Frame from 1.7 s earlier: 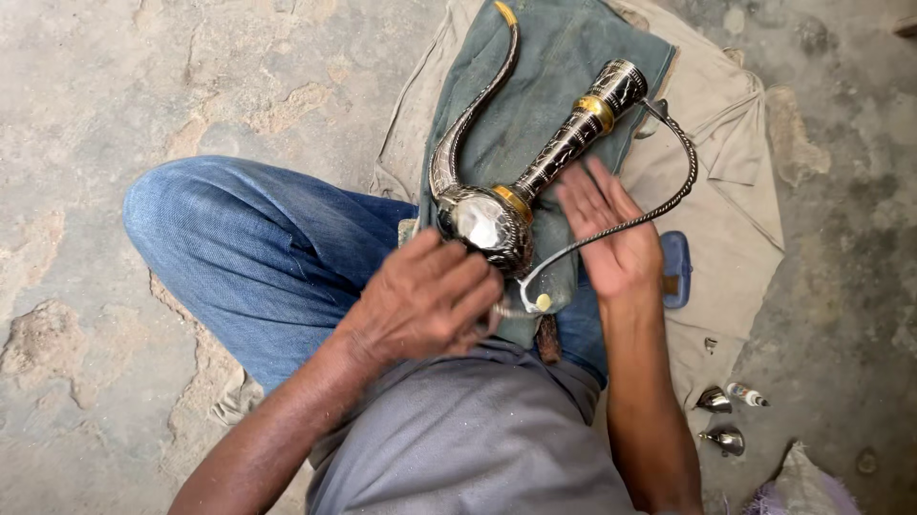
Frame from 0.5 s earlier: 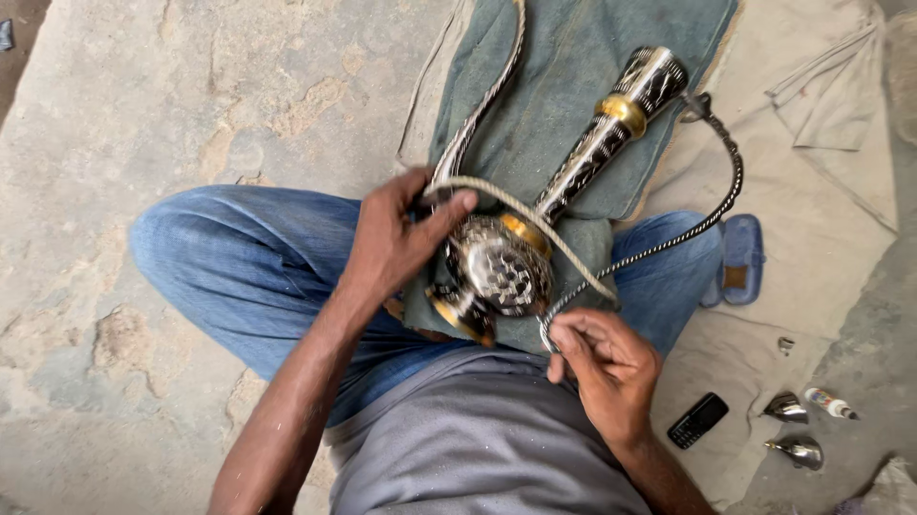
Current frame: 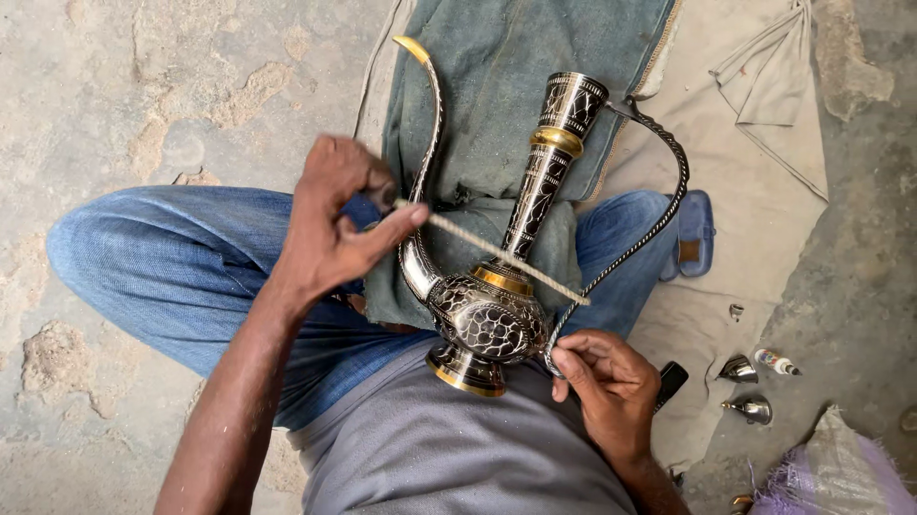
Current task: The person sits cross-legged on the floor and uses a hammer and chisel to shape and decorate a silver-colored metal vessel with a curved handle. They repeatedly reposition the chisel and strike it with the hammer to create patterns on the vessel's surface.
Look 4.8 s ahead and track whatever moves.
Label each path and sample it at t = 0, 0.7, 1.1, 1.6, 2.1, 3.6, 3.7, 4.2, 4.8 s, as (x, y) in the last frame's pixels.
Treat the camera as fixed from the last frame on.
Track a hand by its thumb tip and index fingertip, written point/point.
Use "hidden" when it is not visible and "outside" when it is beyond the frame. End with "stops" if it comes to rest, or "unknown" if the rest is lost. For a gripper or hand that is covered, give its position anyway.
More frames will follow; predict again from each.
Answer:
dark metal chisel: (381, 197) (470, 155) (502, 150) (520, 157) (494, 159) (500, 138) (500, 138) (496, 131) (498, 129)
wooden mallet stick: hidden hidden hidden (656, 258) (762, 159) (852, 127) (845, 126) (798, 124) (764, 150)
off-white rope: (494, 250) (525, 267) stops
left hand: (426, 223)/(377, 213) (463, 173)/(480, 139) (500, 189)/(510, 145) (512, 199)/(529, 148) (487, 201)/(489, 150) (493, 179)/(509, 115) (493, 176)/(508, 108) (489, 172)/(502, 107) (489, 169)/(499, 111)
right hand: (564, 354)/(565, 341) (593, 227)/(599, 209) (532, 162)/(549, 126) (620, 295)/(662, 263) (767, 265)/(775, 258) outside outside (914, 232)/(896, 229) (881, 188)/(895, 180)

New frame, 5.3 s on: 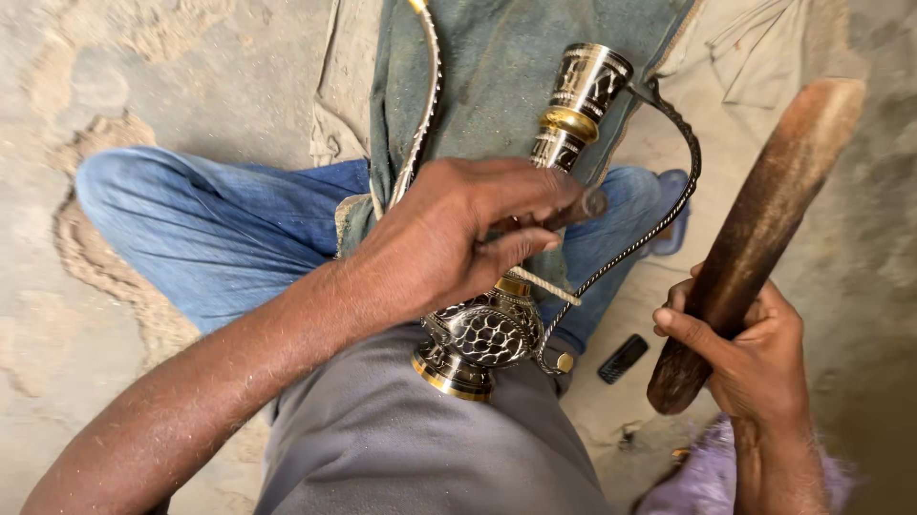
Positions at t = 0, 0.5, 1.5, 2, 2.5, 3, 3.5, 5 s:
dark metal chisel: (570, 213) (610, 228) (609, 233) (616, 237) (619, 234) (616, 245) (545, 199) (568, 203)
wooden mallet stick: (754, 243) (748, 245) (691, 242) (640, 238) (676, 254) (737, 236) (754, 288) hidden
left hand: (557, 241)/(586, 190) (606, 253)/(626, 210) (597, 261)/(619, 214) (603, 266)/(627, 214) (606, 266)/(630, 212) (605, 266)/(630, 226) (554, 244)/(545, 187) (563, 245)/(567, 180)
right hand: (669, 313)/(699, 273) (681, 327)/(723, 284) (709, 301)/(717, 236) (670, 315)/(674, 314) (712, 317)/(725, 251) (714, 310)/(730, 291) (709, 285)/(711, 270) (765, 242)/(767, 204)

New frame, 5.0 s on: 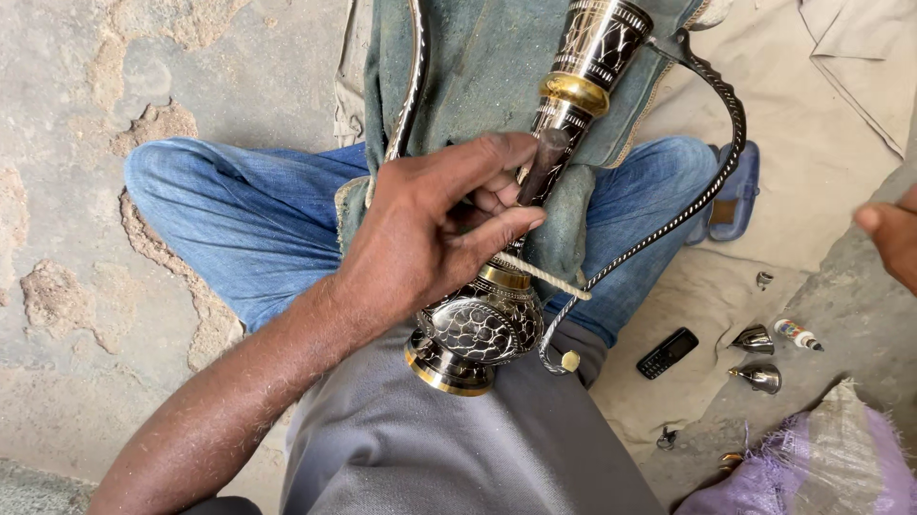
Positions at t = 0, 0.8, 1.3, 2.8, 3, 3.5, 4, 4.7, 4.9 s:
dark metal chisel: (540, 175) (547, 185) (613, 208) (615, 211) (610, 211) (590, 200) (575, 190) (550, 195) (535, 193)
wooden mallet stick: hidden (886, 132) (777, 238) (846, 256) (836, 261) (889, 252) outside outside outside
left hand: (536, 225)/(538, 147) (550, 228)/(569, 166) (585, 239)/(624, 186) (582, 238)/(653, 180) (572, 235)/(643, 185) (550, 240)/(636, 183) (535, 227)/(620, 163) (508, 229)/(599, 174) (495, 227)/(585, 177)
right hand: (826, 219)/(832, 172) (824, 276)/(836, 257) (752, 297)/(788, 277) (734, 301)/(772, 287) (735, 298)/(779, 278) (744, 303)/(775, 286) (757, 303)/(790, 300) (810, 336)/(840, 336) (827, 347)/(868, 346)

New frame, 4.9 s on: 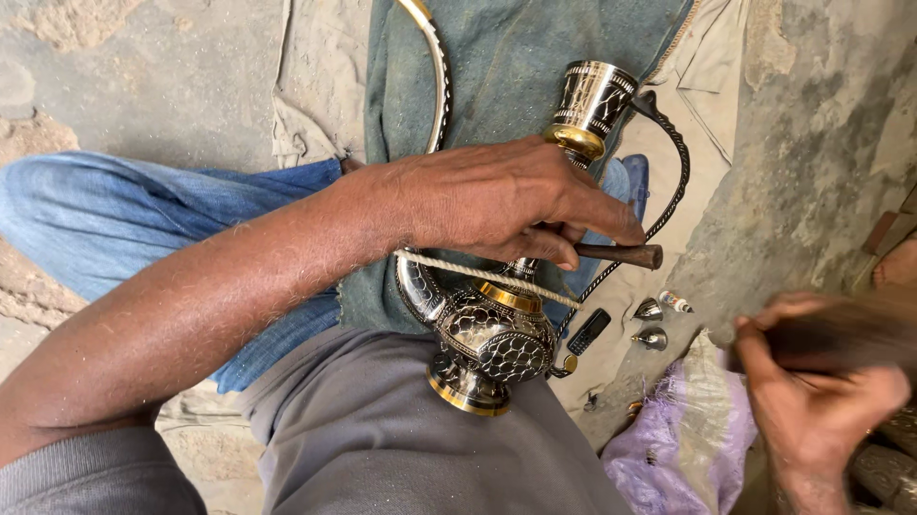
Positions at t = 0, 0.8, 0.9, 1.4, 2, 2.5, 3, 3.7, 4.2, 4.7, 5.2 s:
engraved silver vessel with curved handle: (516, 279) (516, 279) (516, 279) (516, 279) (516, 279) (516, 279) (516, 279) (516, 279) (516, 279) (516, 279) (537, 293)
dark metal chisel: (610, 253) (567, 249) (540, 190) (622, 259) (633, 259) (627, 261) (629, 261) (629, 267) (631, 271) (484, 218) (416, 277)
wooden mallet stick: (838, 338) (744, 308) (803, 381) (661, 332) (634, 267) (680, 297) (607, 285) (627, 278) (667, 316) (677, 414) (679, 324)
left hand: (574, 277)/(653, 245) (559, 269)/(613, 242) (545, 227)/(570, 189) (603, 287)/(640, 253) (610, 263)/(639, 246) (592, 257)/(634, 238) (601, 251)/(636, 242) (613, 255)/(640, 250) (626, 261)/(638, 260) (500, 243)/(505, 205) (431, 298)/(436, 255)
right hand: (752, 329)/(777, 326) (737, 333)/(759, 320) (687, 341)/(719, 340) (567, 344)/(590, 324) (619, 306)/(637, 291) (626, 318)/(645, 301) (603, 328)/(621, 305) (598, 323)/(613, 314) (608, 324)/(628, 311) (622, 397)/(656, 382) (609, 345)/(626, 336)

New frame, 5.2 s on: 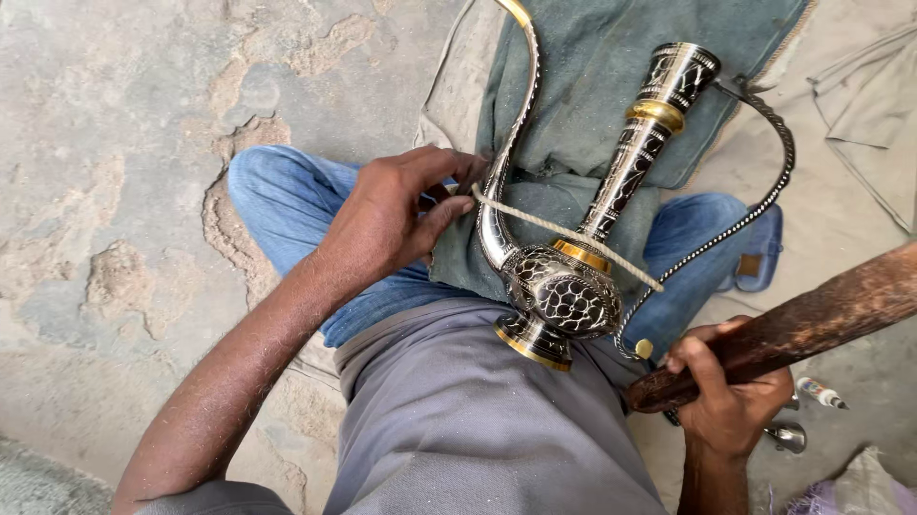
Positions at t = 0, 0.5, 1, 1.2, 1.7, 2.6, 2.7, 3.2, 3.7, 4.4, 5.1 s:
engraved silver vessel with curved handle: (589, 236) (590, 244) (602, 254) stops
dark metal chisel: (461, 183) (477, 166) (582, 247) (590, 228) (595, 217) (597, 218) (596, 225) (601, 226) (603, 229) (600, 231) (594, 238)
wooden mallet stick: (788, 329) (742, 310) (746, 338) (888, 446) (873, 128) (792, 214) (783, 224) (800, 208) (901, 180) outside (829, 276)
off-white rope: (567, 232) (570, 230) (624, 255) stops
left hand: (473, 209)/(483, 165) (485, 188)/(492, 147) (569, 283)/(601, 227) (572, 279)/(603, 211) (581, 266)/(604, 187) (584, 271)/(598, 195) (584, 273)/(598, 193) (588, 277)/(604, 196) (590, 277)/(613, 197) (581, 281)/(601, 204) (574, 283)/(598, 207)
right hand: (689, 345)/(713, 337) (634, 343)/(656, 338) (702, 400)/(735, 369) (831, 406)/(873, 356) (852, 260)/(868, 232) (845, 271)/(853, 222) (841, 273)/(849, 222) (858, 294)/(867, 271) (843, 317)/(854, 318) (900, 327)/outside (908, 347)/outside

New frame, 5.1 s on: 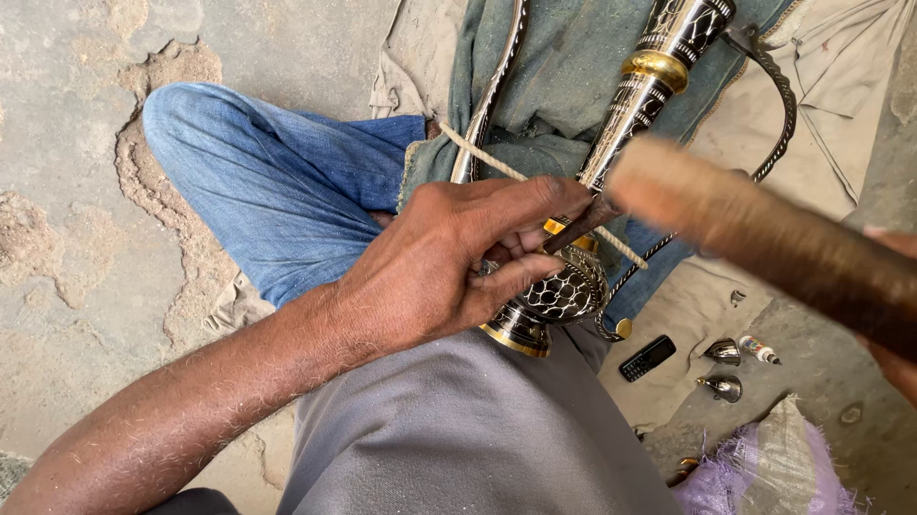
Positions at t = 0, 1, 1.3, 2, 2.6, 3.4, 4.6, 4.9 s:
dark metal chisel: (580, 226) (646, 231) (667, 254) (670, 256) (671, 259) (664, 249) (665, 254) (669, 260)
wooden mallet stick: (774, 250) (842, 397) (855, 269) (831, 356) (750, 292) (852, 351) (889, 295) (790, 297)
left hand: (556, 275)/(587, 192) (601, 277)/(640, 215) (619, 290)/(681, 228) (631, 295)/(699, 227) (641, 293)/(716, 227) (627, 285)/(692, 221) (616, 290)/(682, 224) (627, 294)/(694, 238)
right hand: (834, 317)/(854, 314) (804, 364)/(841, 346) (779, 339)/(794, 329) (775, 348)/(804, 325) (768, 346)/(785, 308) (796, 341)/(843, 291) (803, 340)/(849, 302) (803, 340)/(838, 290)

